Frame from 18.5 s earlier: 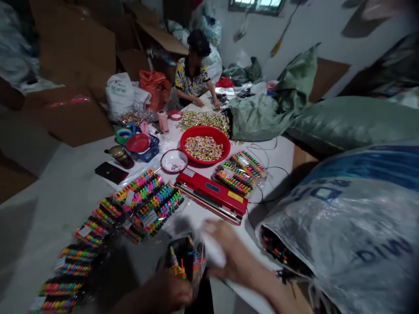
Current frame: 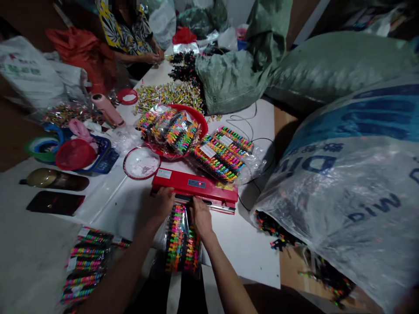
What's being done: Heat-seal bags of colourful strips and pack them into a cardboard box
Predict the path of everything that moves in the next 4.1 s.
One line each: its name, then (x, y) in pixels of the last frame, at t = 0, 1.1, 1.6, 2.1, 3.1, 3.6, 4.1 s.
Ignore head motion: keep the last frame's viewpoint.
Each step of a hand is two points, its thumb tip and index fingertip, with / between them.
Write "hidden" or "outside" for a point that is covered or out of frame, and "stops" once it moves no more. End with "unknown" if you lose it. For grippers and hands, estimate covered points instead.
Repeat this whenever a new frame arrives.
clear bag of colourful strips: (183, 238) (182, 238) (182, 230) (274, 272) (275, 277) stops
clear bag of colourful strips: (218, 158) (218, 158) (219, 156) (225, 156) (178, 261) (179, 253) (182, 237)
right hand: (193, 209)/(193, 199) (196, 216)/(195, 203) (209, 240)/(205, 244) (313, 253)/(309, 242) (210, 233)/(208, 230) (215, 214)/(217, 221) (212, 212)/(213, 207)

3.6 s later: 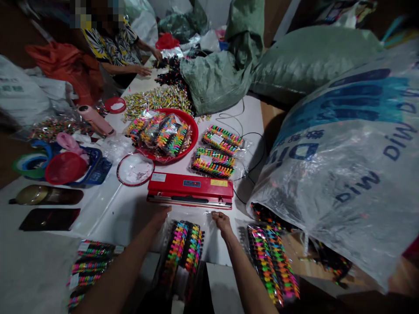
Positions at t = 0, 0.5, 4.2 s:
clear bag of colourful strips: (181, 255) (183, 238) (240, 244)
clear bag of colourful strips: (213, 162) (213, 162) (179, 262)
left hand: (175, 204)/(170, 211) (172, 199)/(171, 200) (160, 241)/(159, 245)
right hand: (213, 211)/(216, 218) (210, 210)/(210, 205) (187, 255)/(188, 258)

